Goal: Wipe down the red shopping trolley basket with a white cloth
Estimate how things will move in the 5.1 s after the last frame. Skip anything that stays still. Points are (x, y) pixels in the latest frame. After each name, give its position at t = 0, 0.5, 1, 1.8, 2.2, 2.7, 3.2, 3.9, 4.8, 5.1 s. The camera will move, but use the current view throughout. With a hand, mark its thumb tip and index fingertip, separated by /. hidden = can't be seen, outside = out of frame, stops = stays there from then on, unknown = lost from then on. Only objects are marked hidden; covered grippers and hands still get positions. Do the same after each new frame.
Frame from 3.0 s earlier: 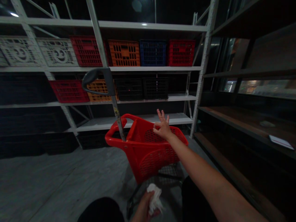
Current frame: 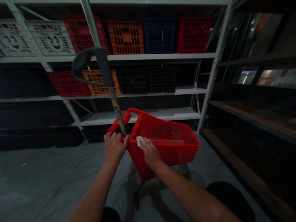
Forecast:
red shopping trolley: (154, 145) (153, 144) (149, 144) (145, 140) (144, 141) (143, 142) (144, 143) (151, 146) stops
white cloth: (140, 141) (138, 139) (192, 147) (189, 152) (179, 151) (175, 150) (174, 160) (176, 171) (170, 148) (169, 145)
left hand: (128, 137)/(123, 138) (129, 135)/(123, 136) (122, 132)/(115, 127) (152, 144)/(151, 145) (167, 155)/(166, 158) (162, 157)/(162, 161) (160, 160)/(160, 166) (153, 167)/(153, 173) (167, 171)/(161, 175) (165, 171)/(159, 175)
right hand: (145, 149)/(139, 140) (138, 146)/(135, 137) (199, 156)/(191, 146) (196, 159)/(189, 149) (182, 160)/(176, 152) (181, 159)/(173, 151) (182, 170)/(173, 161) (184, 185)/(173, 176) (175, 152)/(168, 148) (173, 152)/(167, 147)

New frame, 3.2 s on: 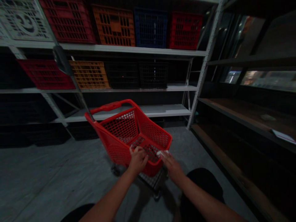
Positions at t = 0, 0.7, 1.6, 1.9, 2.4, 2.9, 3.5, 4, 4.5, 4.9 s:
red shopping trolley: (133, 139) (140, 141) (138, 143) (139, 142) (140, 141) (138, 142) (136, 146) (141, 142) (139, 141) (139, 138)
white cloth: (161, 154) (162, 163) (158, 142) (158, 139) (157, 134) (156, 147) (157, 118) (150, 159) (157, 131) (145, 142)
left hand: (148, 154)/(148, 160) (140, 161)/(140, 167) (153, 164)/(148, 168) (152, 164)/(147, 168) (150, 164)/(145, 168) (147, 169)/(141, 172) (133, 179)/(128, 182) (139, 173)/(132, 175) (126, 173)/(122, 174) (140, 156)/(136, 158)
right hand: (169, 162)/(160, 154) (169, 175)/(159, 168) (163, 145)/(156, 142) (161, 146)/(155, 141) (157, 137)/(154, 132) (162, 153)/(155, 151) (158, 121)/(153, 119) (150, 176)/(143, 169) (156, 136)/(153, 133) (143, 152)/(138, 146)

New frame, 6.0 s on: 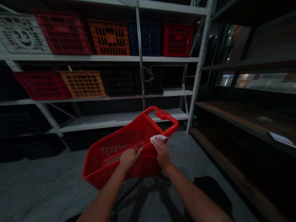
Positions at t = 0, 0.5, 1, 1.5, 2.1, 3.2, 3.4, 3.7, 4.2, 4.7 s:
red shopping trolley: (133, 151) (134, 151) (134, 152) (133, 152) (132, 150) (134, 146) (135, 146) stops
white cloth: (157, 139) (166, 141) (162, 141) (165, 141) (173, 122) hidden hidden (154, 142) (156, 129) (155, 127)
left hand: (144, 148)/(138, 154) (143, 148)/(137, 155) (143, 148)/(137, 154) (142, 149)/(137, 155) (135, 149)/(134, 151) (144, 144)/(145, 147) (141, 145)/(142, 149) (139, 145)/(140, 149) (146, 147)/(146, 147) (151, 150)/(144, 153)
right hand: (160, 149)/(154, 141) (164, 147)/(166, 139) (159, 150)/(160, 141) (159, 147)/(164, 139) (177, 124)/(172, 121) (146, 149)/(146, 147) (145, 153)/(152, 153) (156, 141)/(155, 143) (157, 140)/(152, 132) (159, 133)/(152, 127)

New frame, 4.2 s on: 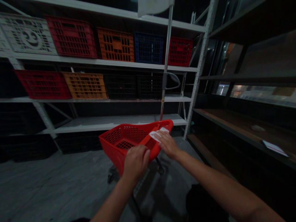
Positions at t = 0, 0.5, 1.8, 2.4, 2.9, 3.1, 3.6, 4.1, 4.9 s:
red shopping trolley: (136, 147) (137, 147) (139, 145) (141, 145) (139, 145) (138, 146) (138, 147) (143, 148) (139, 147)
white cloth: (158, 133) (157, 131) (165, 129) (172, 134) (164, 131) (155, 133) (162, 132) (169, 130) (167, 131)
left hand: (148, 150)/(148, 151) (153, 154)/(145, 156) (137, 154)/(134, 153) (147, 153)/(143, 152) (132, 152)/(125, 151) (138, 146)/(128, 148) (131, 142)/(121, 146) (132, 144)/(123, 149) (127, 141)/(119, 146)
right hand: (159, 144)/(154, 135) (160, 137)/(154, 131) (167, 132)/(163, 127) (167, 139)/(172, 134) (165, 130)/(162, 129) (153, 131)/(154, 134) (150, 135)/(154, 140) (170, 130)/(168, 130) (164, 136)/(158, 136)

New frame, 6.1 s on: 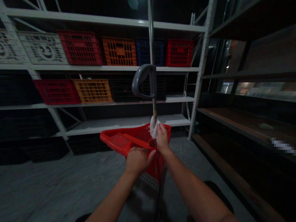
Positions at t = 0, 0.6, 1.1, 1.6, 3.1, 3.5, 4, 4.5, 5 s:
red shopping trolley: (143, 147) (142, 149) (143, 149) (149, 149) (154, 153) stops
white cloth: (154, 127) (149, 103) (145, 105) (144, 118) (138, 155) (136, 138) (135, 140) (136, 135) (137, 131)
left hand: (154, 151)/(146, 155) (149, 151)/(142, 155) (145, 151)/(139, 157) (143, 151)/(136, 157) (132, 149)/(125, 153) (134, 149)/(126, 154) (133, 150)/(125, 156) (133, 151)/(126, 157) (134, 152)/(126, 159)
right hand: (160, 124)/(156, 120) (153, 97)/(147, 100) (149, 99)/(144, 99) (147, 106)/(143, 107) (143, 160)/(134, 153) (133, 144)/(128, 141) (135, 144)/(130, 142) unknown

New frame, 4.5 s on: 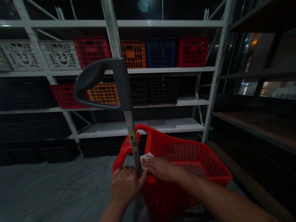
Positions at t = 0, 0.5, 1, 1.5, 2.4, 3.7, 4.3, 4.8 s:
white cloth: (147, 145) (148, 140) (151, 162) (171, 170) (177, 163) (175, 220) (166, 209) (164, 206)
left hand: (145, 170)/(136, 176) (146, 172)/(137, 180) (147, 165)/(138, 171) (145, 163)/(134, 168) (144, 155)/(134, 158) (172, 213)/(172, 201) (161, 203)/(160, 202) (159, 201)/(157, 200)

